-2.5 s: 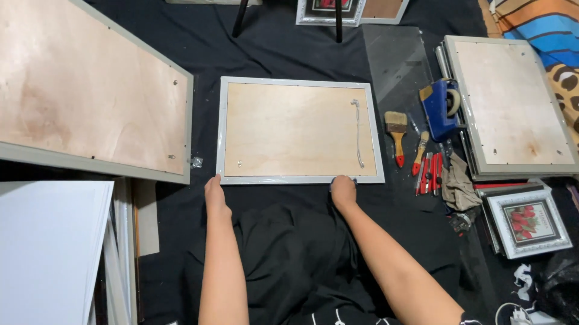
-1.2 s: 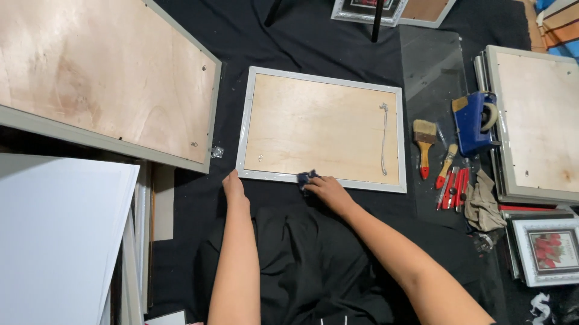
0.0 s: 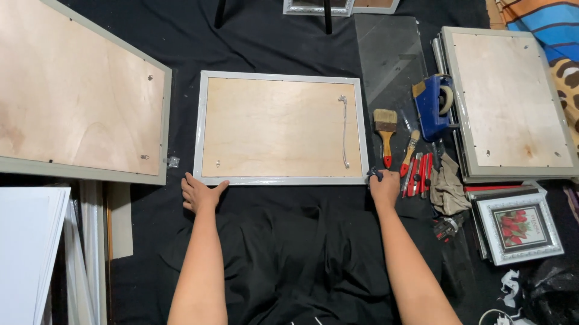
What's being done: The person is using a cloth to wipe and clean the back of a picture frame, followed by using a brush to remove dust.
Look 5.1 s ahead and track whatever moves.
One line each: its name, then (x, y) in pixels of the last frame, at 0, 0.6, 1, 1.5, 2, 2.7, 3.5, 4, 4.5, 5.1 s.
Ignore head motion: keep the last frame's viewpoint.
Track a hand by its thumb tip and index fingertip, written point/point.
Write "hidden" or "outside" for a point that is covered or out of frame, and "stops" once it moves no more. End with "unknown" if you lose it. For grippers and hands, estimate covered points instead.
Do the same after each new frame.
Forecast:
dark blue cloth: (374, 175) (350, 170) (341, 178) (329, 183) (324, 175) (323, 183) (329, 181) (279, 177) (339, 180) (339, 173)
left hand: (226, 181)/(187, 174) (274, 167)/(262, 152) (344, 178)/(326, 165) (320, 174)/(321, 173) (330, 176)/(318, 169) (312, 172)/(314, 181) (245, 186)/(240, 178) (260, 206)/(261, 182) (274, 178)/(276, 172) (311, 164)/(311, 160)
right hand: (375, 176)/(379, 172) (363, 165)/(363, 160) (355, 169)/(351, 170) (335, 180)/(333, 173) (328, 179)/(327, 172) (323, 191)/(323, 176) (337, 190)/(331, 180) (287, 183)/(283, 171) (344, 182)/(340, 171) (344, 174)/(343, 164)

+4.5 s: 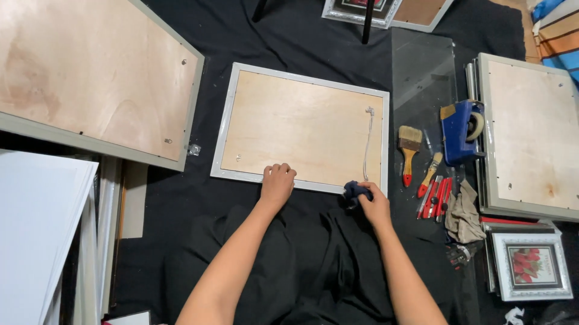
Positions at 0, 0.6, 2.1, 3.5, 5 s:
dark blue cloth: (356, 193) (356, 186) (373, 190) (367, 183) (325, 187)
left hand: (289, 182)/(292, 175) (330, 174)/(331, 169) (196, 153)/(195, 156) (196, 160)/(197, 165) (198, 143)/(198, 150)
right hand: (360, 196)/(358, 184) (361, 188)/(362, 177) (382, 190)/(387, 183) (374, 190)/(377, 180) (333, 191)/(332, 179)

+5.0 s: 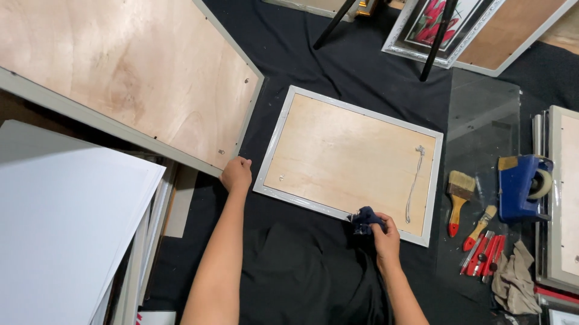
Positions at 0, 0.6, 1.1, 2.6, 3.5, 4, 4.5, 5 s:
dark blue cloth: (365, 221) (345, 213) (276, 191) (348, 220) (360, 213) (351, 209) (432, 237) (424, 217)
left hand: (248, 161)/(246, 167) (218, 191)/(209, 202) (245, 175)/(246, 176) (287, 223)/(291, 199) (335, 244)/(345, 215) (335, 242)/(344, 212) (336, 243)/(342, 211) (350, 224)/(345, 201)
right hand: (373, 227)/(373, 215) (350, 217)/(348, 205) (282, 199)/(276, 194) (354, 230)/(349, 223) (356, 225)/(357, 218) (352, 223)/(349, 216) (437, 238)/(439, 233) (427, 220)/(427, 214)

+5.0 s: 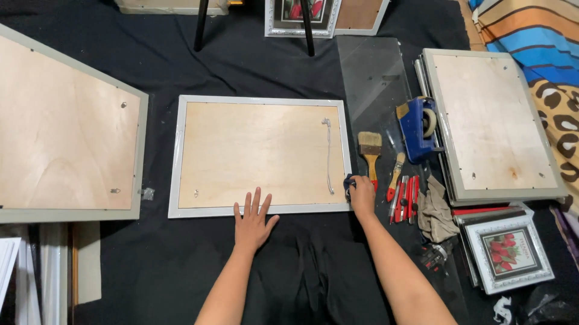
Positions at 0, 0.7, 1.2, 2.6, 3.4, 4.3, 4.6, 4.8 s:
dark blue cloth: (349, 185) (343, 118) (314, 105) (164, 159) (208, 120) (240, 112) (185, 118) (242, 132)
right hand: (352, 187)/(352, 182) (346, 116)/(344, 111) (320, 108)/(316, 103) (171, 163)/(170, 163) (217, 123)/(207, 112) (243, 123)/(241, 114) (193, 126)/(188, 116) (254, 141)/(245, 127)

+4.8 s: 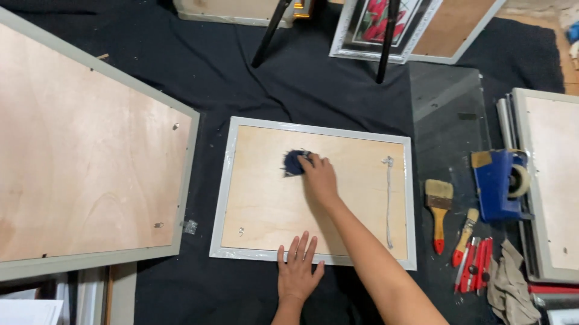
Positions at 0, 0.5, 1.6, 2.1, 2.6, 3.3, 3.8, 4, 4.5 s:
dark blue cloth: (297, 162) (392, 169) (310, 182) (415, 199) (347, 199) (231, 201) (395, 208) (403, 204) (271, 206)
left hand: (321, 262)/(313, 236) (323, 262)/(315, 237) (321, 263)/(312, 238) (312, 248)/(303, 236) (222, 241)/(207, 228) (238, 249)/(220, 225) (235, 249)/(217, 227) (234, 249)/(217, 227) (240, 249)/(224, 227)
right hand: (308, 173)/(300, 156) (388, 187)/(390, 174) (318, 199)/(311, 185) (428, 209)/(429, 195) (343, 222)/(345, 202) (249, 213)/(232, 202) (411, 221)/(404, 207) (403, 214)/(408, 204) (277, 225)/(270, 211)

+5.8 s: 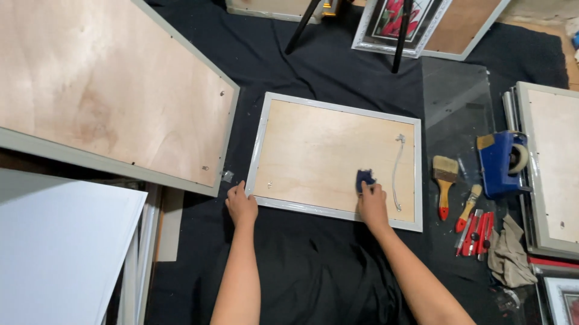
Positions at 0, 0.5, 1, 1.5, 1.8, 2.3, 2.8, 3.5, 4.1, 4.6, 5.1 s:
dark blue cloth: (365, 179) (238, 173) (328, 183) (400, 191) (398, 183) (403, 188) (391, 185) (381, 185) (242, 174) (341, 192) (373, 195)
left hand: (251, 196)/(243, 183) (248, 197)/(240, 184) (247, 200)/(238, 183) (248, 201)/(238, 183) (250, 200)/(239, 182) (251, 199)/(240, 183) (250, 198)/(239, 183) (253, 199)/(243, 184) (240, 195)/(232, 181) (243, 200)/(233, 184) (247, 200)/(242, 189)
right hand: (363, 198)/(363, 183) (253, 189)/(242, 176) (340, 191)/(328, 183) (405, 208)/(401, 192) (407, 195)/(403, 185) (409, 197)/(403, 191) (396, 202)/(386, 186) (373, 199)/(372, 189) (256, 190)/(242, 180) (357, 201)/(343, 195) (373, 203)/(371, 194)

